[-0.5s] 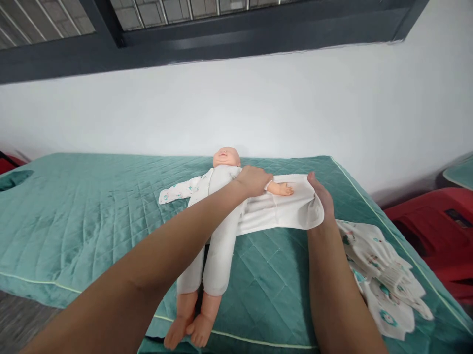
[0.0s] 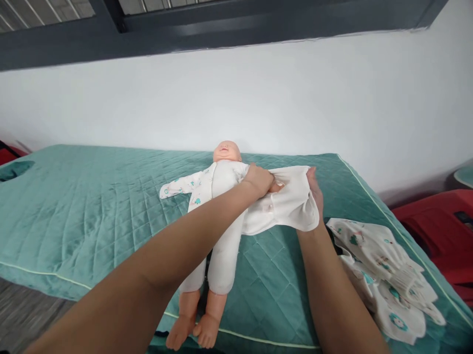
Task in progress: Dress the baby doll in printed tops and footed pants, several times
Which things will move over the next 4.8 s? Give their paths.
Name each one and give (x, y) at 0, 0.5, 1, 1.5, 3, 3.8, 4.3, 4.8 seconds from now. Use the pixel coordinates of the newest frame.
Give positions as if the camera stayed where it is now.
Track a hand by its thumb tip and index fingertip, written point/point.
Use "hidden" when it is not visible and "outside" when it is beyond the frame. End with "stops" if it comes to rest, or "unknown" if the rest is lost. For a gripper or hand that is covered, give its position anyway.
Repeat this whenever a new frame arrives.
baby doll: (217, 224) (217, 223) (217, 221) (217, 221) (214, 220) (214, 220) (214, 220) (229, 204)
white printed baby top: (246, 195) (229, 193) (224, 197) (226, 198) (221, 194) (221, 195) (223, 196) (235, 182)
left hand: (270, 185)/(266, 186) (248, 172)/(250, 173) (237, 169)/(245, 158) (241, 167)/(236, 162) (192, 239)/(195, 228) (179, 226)/(184, 213) (192, 190)/(204, 189) (215, 167)/(226, 169)

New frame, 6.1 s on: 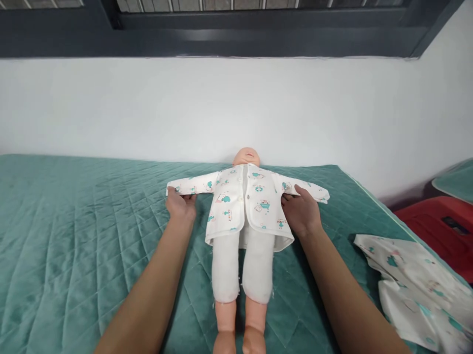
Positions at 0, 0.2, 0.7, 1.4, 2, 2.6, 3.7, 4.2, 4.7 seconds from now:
white printed baby pants: (419, 290) (419, 290) (419, 290) (419, 290) (419, 290) (419, 290) (419, 290) (410, 285) (384, 290)
left hand: (174, 184)/(180, 180) (171, 186)/(176, 182) (169, 185)/(162, 181) (229, 185)/(233, 178) (237, 190)/(238, 179) (236, 243)/(237, 220) (195, 210)/(196, 209) (199, 229)/(196, 210) (215, 252)/(224, 230)
right hand: (295, 184)/(287, 187) (305, 185)/(300, 185) (321, 187)/(330, 181) (256, 207)/(255, 190) (255, 236)/(247, 200) (271, 233)/(261, 215) (315, 264)/(314, 263) (425, 291)/(453, 299) (410, 317)/(394, 294)

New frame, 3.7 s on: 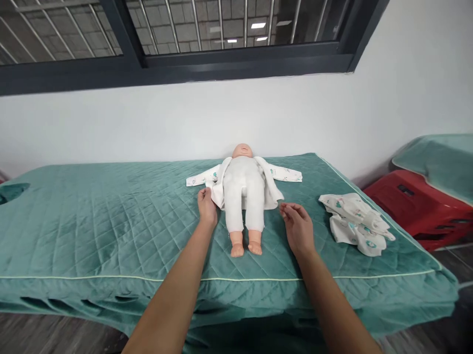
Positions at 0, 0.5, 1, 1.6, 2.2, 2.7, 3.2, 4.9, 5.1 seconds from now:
white printed baby pants: (357, 222) (351, 219) (326, 214) (243, 240) (241, 233) (252, 232) (250, 241) (241, 263) (245, 265)
left hand: (209, 188)/(209, 189) (212, 201)/(209, 187) (227, 202)/(231, 190) (233, 190)/(224, 189) (246, 171)/(223, 164) (253, 207)/(251, 188) (254, 232)/(250, 225) (246, 242)/(251, 240) (252, 246)/(260, 239)
right hand: (286, 206)/(287, 207) (353, 216)/(367, 218) (328, 216)/(325, 210) (245, 225)/(256, 220) (239, 186)/(260, 186) (246, 183)/(250, 185) (258, 185)/(255, 188) (262, 240)/(257, 230) (266, 242)/(264, 238)

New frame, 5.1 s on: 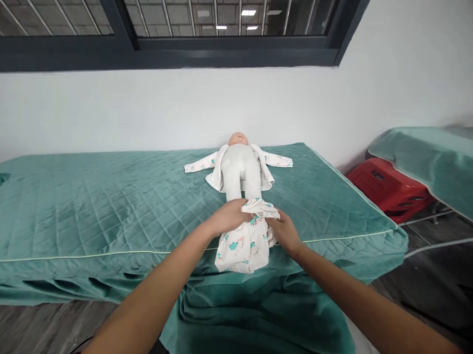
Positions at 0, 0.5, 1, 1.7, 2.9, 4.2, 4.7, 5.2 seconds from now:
white printed baby pants: (246, 236) (254, 220) (248, 200) (240, 193) (243, 193) (248, 200) (252, 214) (253, 218)
left hand: (254, 215)/(259, 211) (256, 192)/(254, 184) (246, 175)/(249, 171) (237, 169)/(234, 168) (245, 179)/(243, 175) (235, 185)/(236, 188) unknown
right hand: (264, 215)/(262, 213) (266, 192)/(263, 192) (262, 177)/(259, 178) (238, 173)/(235, 164) (242, 162)/(242, 163) (237, 186)/(238, 182) (246, 193)/(241, 190) (247, 197)/(245, 196)

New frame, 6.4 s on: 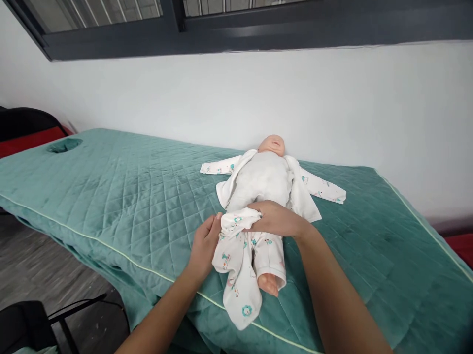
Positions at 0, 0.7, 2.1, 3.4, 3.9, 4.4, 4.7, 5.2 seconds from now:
white printed baby top: (268, 181) (268, 181) (268, 181) (266, 180) (261, 170) stops
white printed baby pants: (247, 255) (249, 240) (250, 227) (260, 244) (258, 253) (258, 249) (260, 239) (261, 235)
left hand: (226, 213)/(223, 231) (243, 172)/(233, 188) unknown
right hand: (243, 229)/(246, 223) (251, 207)/(247, 206) (263, 191)/(260, 193) (313, 193)/(320, 193) (256, 197)/(267, 210) (257, 204)/(274, 213) (276, 189)/(282, 198) (288, 181)/(291, 177)

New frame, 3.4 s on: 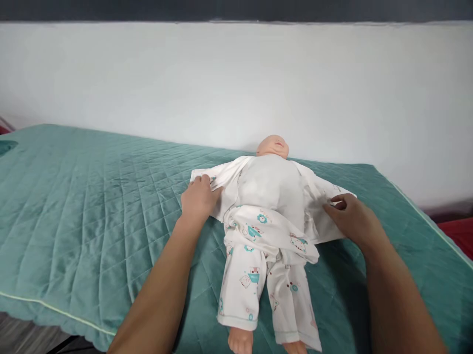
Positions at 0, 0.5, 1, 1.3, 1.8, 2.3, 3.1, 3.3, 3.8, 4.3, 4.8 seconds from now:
white printed baby pants: (268, 264) (266, 275) (266, 271) (267, 258) (266, 250) (263, 249) (260, 244) (261, 246) stops
left hand: (220, 186)/(212, 182) (252, 234)/(252, 232) (252, 220)/(244, 222) (243, 195)/(236, 201) (241, 190)/(236, 194) (244, 191)/(239, 192) (238, 182)/(228, 188) (242, 187)/(234, 193) (239, 189)/(234, 191) (238, 188)/(234, 189) (234, 209)/(241, 198)
right hand: (323, 202)/(329, 201) (272, 225)/(285, 239) (278, 240)/(298, 246) (296, 213)/(301, 220) (306, 197)/(306, 189) (295, 199)/(296, 192) (291, 201)/(295, 203) (295, 214)/(302, 219) (303, 209)/(303, 207) (297, 202)/(298, 202) (291, 213)/(294, 202)

